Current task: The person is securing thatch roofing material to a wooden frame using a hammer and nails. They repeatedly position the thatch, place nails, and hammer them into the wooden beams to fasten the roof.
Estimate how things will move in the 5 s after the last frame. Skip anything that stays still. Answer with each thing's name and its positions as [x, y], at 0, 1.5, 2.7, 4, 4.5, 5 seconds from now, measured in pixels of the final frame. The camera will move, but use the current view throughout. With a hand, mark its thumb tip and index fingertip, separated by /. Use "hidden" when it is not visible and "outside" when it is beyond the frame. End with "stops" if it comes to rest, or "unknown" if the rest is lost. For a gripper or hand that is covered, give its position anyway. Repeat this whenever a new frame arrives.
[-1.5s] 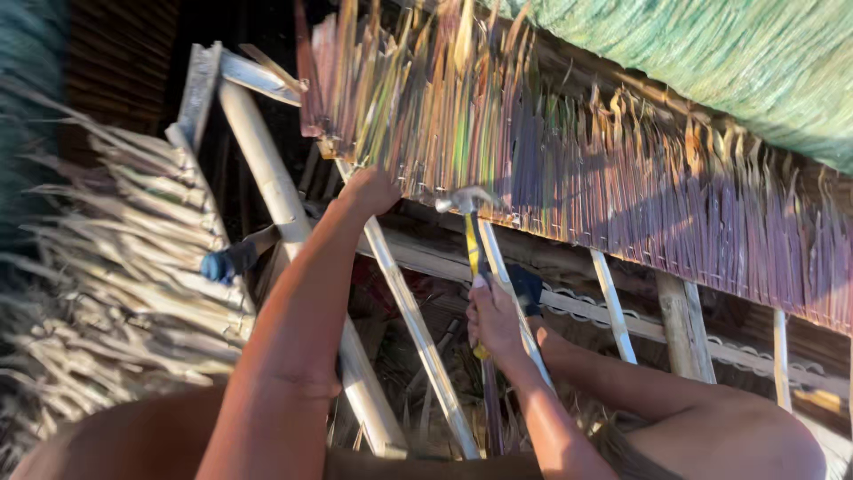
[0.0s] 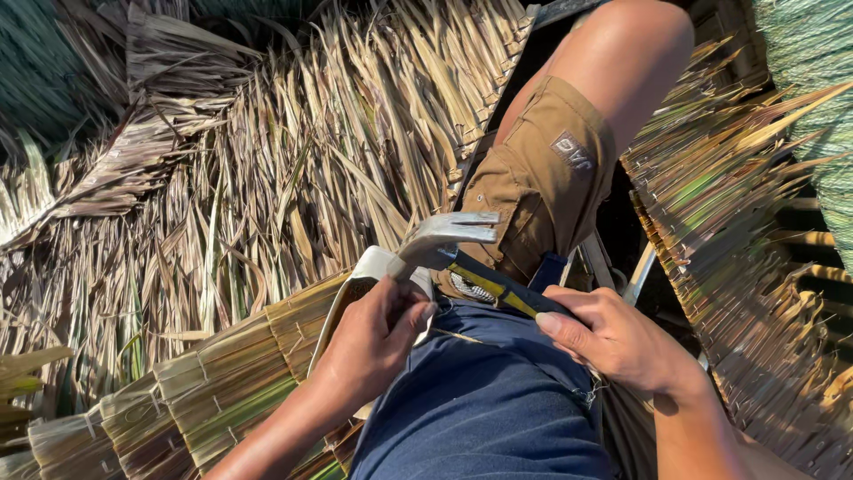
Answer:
claw hammer with yellow and black handle: [480, 276] [646, 267] [653, 270] [676, 274] [628, 277] [711, 262]
left hand: [426, 309]/[417, 309] [649, 234]/[656, 233] [640, 228]/[638, 223] [613, 234]/[604, 242] [614, 229]/[605, 228] [742, 131]/[748, 134]
right hand: [543, 323]/[554, 341] [637, 270]/[622, 282] [643, 276]/[632, 289] [648, 278]/[637, 284] [619, 282]/[616, 287] [692, 276]/[670, 280]

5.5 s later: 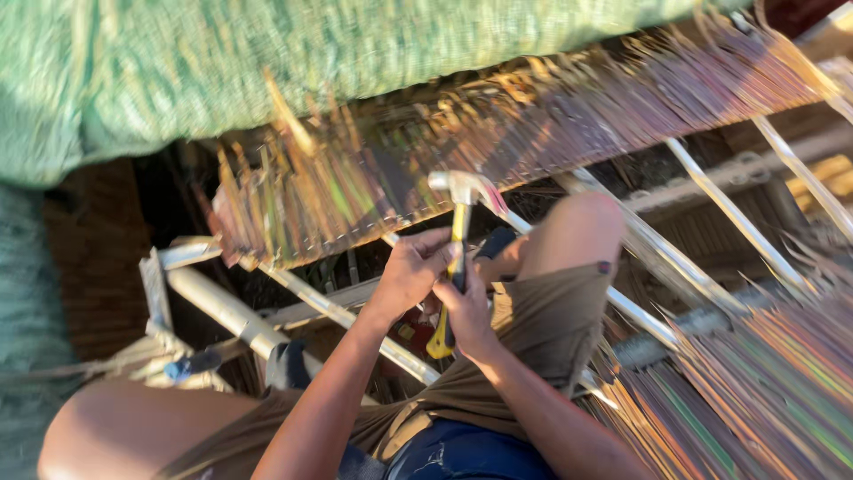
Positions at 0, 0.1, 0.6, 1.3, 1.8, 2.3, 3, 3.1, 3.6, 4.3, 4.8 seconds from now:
claw hammer with yellow and black handle: [460, 233] [516, 238] [726, 264] [693, 261] [687, 300] [810, 283] outside outside outside outside outside
long stitched palm thatch panel: [746, 400] [746, 400] [746, 400] [746, 400] [746, 400] [749, 330] [752, 336] [763, 332] outside outside outside
left hand: [452, 248]/[456, 242] [498, 248]/[504, 234] [729, 267]/[737, 260] [741, 236]/[744, 241] [823, 250]/[818, 256] outside outside outside outside outside outside
right hand: [432, 271]/[435, 266] [485, 258]/[484, 255] [706, 267]/[713, 271] [689, 274]/[696, 268] [680, 277]/[686, 269] [796, 293]/[824, 294] outside outside outside outside outside

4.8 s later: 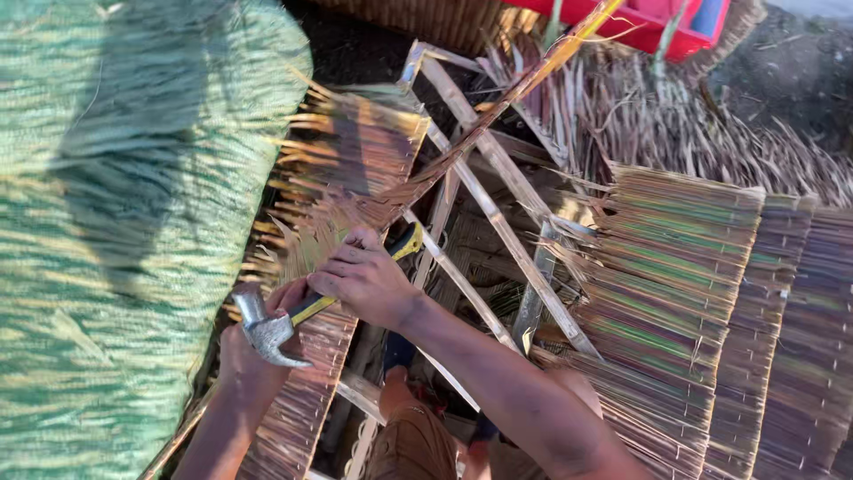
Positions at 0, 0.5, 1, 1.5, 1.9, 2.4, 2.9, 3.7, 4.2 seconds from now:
claw hammer with yellow and black handle: [309, 308] [376, 248] [405, 192] [400, 207] [417, 175] [342, 119] [386, 178] [409, 167] [416, 150]
long stitched palm thatch panel: [327, 237] [309, 310] [324, 342] [331, 380] [331, 392] [236, 321] [327, 338] [331, 263] [332, 266]
left hand: [290, 323]/[301, 281] [295, 381]/[289, 348] [327, 396]/[317, 369] [343, 405]/[335, 387] [328, 411]/[322, 397] [237, 393]/[230, 377] [354, 358]/[337, 355] [395, 289]/[371, 288] [401, 272]/[379, 272]
right hand: [335, 293]/[315, 284] [391, 253]/[366, 238] [406, 205]/[399, 196] [401, 219]/[409, 212] [419, 192]/[414, 185] [340, 139]/[335, 139] [376, 193]/[376, 191] [413, 174]/[412, 161] [428, 164]/[434, 162]

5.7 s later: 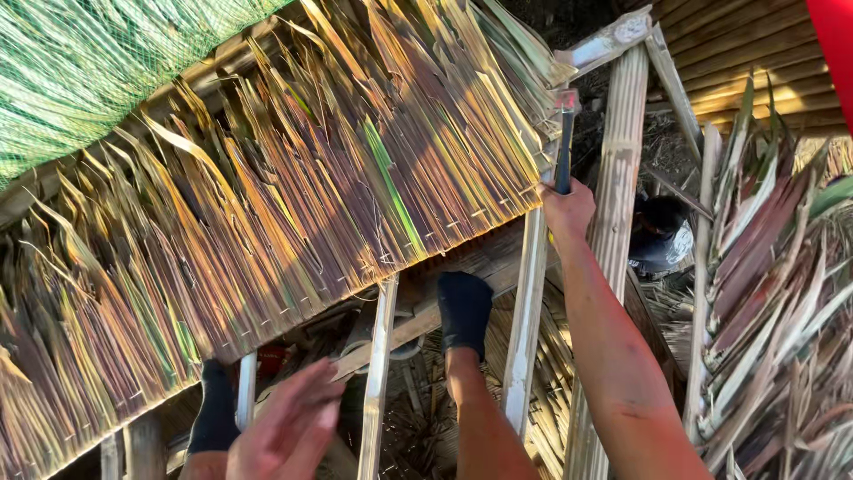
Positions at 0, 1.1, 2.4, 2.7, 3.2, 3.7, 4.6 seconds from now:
claw hammer with yellow and black handle: [564, 153] outside [563, 91] [551, 120] [568, 152] [584, 221] [574, 210]
long stitched palm thatch panel: [227, 233] hidden [185, 216] [282, 184] [324, 161] stops
left hand: [328, 408]/[321, 361] outside [442, 207]/[443, 200] [466, 198]/[466, 192] [528, 188]/[531, 180] [532, 194]/[544, 184] [507, 218]/[499, 217]
right hand: [538, 185]/[547, 183] outside [539, 134]/[543, 133] [540, 162]/[541, 162] [568, 187]/[577, 180] [583, 260]/[584, 269] [577, 248]/[585, 262]

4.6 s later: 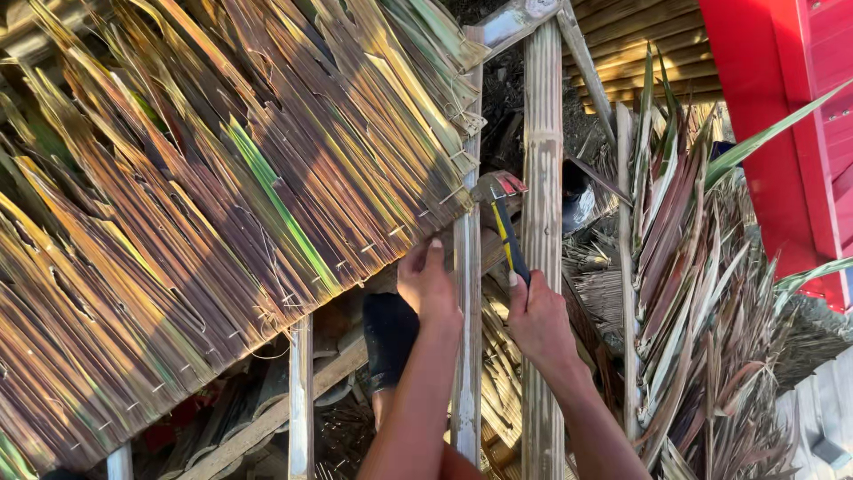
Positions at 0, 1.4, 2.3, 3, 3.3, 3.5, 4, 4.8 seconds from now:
claw hammer with yellow and black handle: [507, 233] [494, 250] [498, 241] outside outside outside outside outside
left hand: [433, 245]/[424, 242] [434, 221]/[441, 223] [433, 209]/[481, 248] outside unknown
right hand: [515, 280]/[524, 290] [499, 299]/[506, 313] [515, 300]/[524, 310] outside unknown

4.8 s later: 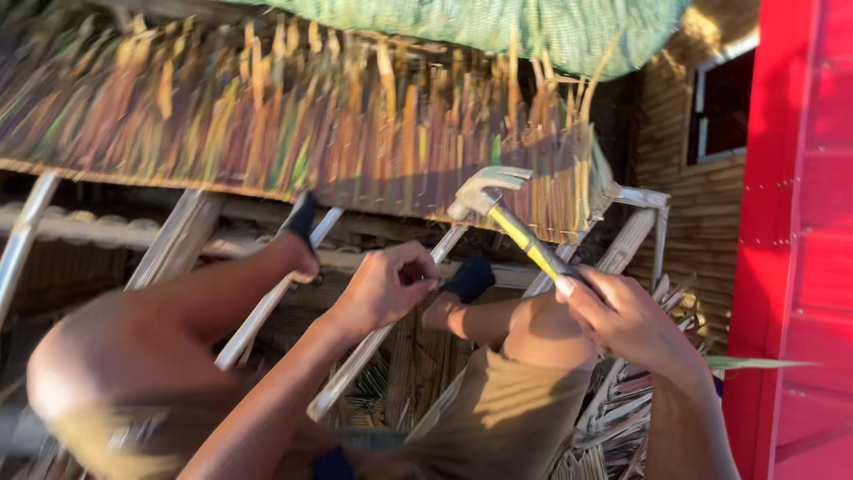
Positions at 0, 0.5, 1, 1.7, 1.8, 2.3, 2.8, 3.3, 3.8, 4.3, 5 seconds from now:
claw hammer with yellow and black handle: [520, 236] [481, 239] [487, 242] [491, 254] [492, 250] [495, 246] [485, 251] [487, 250] [484, 255] [496, 244] [498, 237]
left hand: [428, 283]/[425, 275] [452, 220]/[452, 213] [448, 211]/[454, 205] [465, 220]/[468, 218] [464, 222]/[467, 220] [463, 221]/[467, 221] [435, 227]/[426, 226] [434, 227]/[432, 224] [442, 219]/[448, 247] [447, 206]/[457, 244] [450, 240]/[442, 249]
right hand: [566, 284]/[569, 307] [488, 261]/[496, 267] [492, 264]/[495, 277] [497, 274]/[497, 285] [499, 271]/[499, 282] [498, 266]/[499, 271] [491, 272]/[490, 284] [489, 268]/[485, 283] [486, 271]/[487, 284] [498, 272]/[500, 273] [508, 257]/[515, 269]

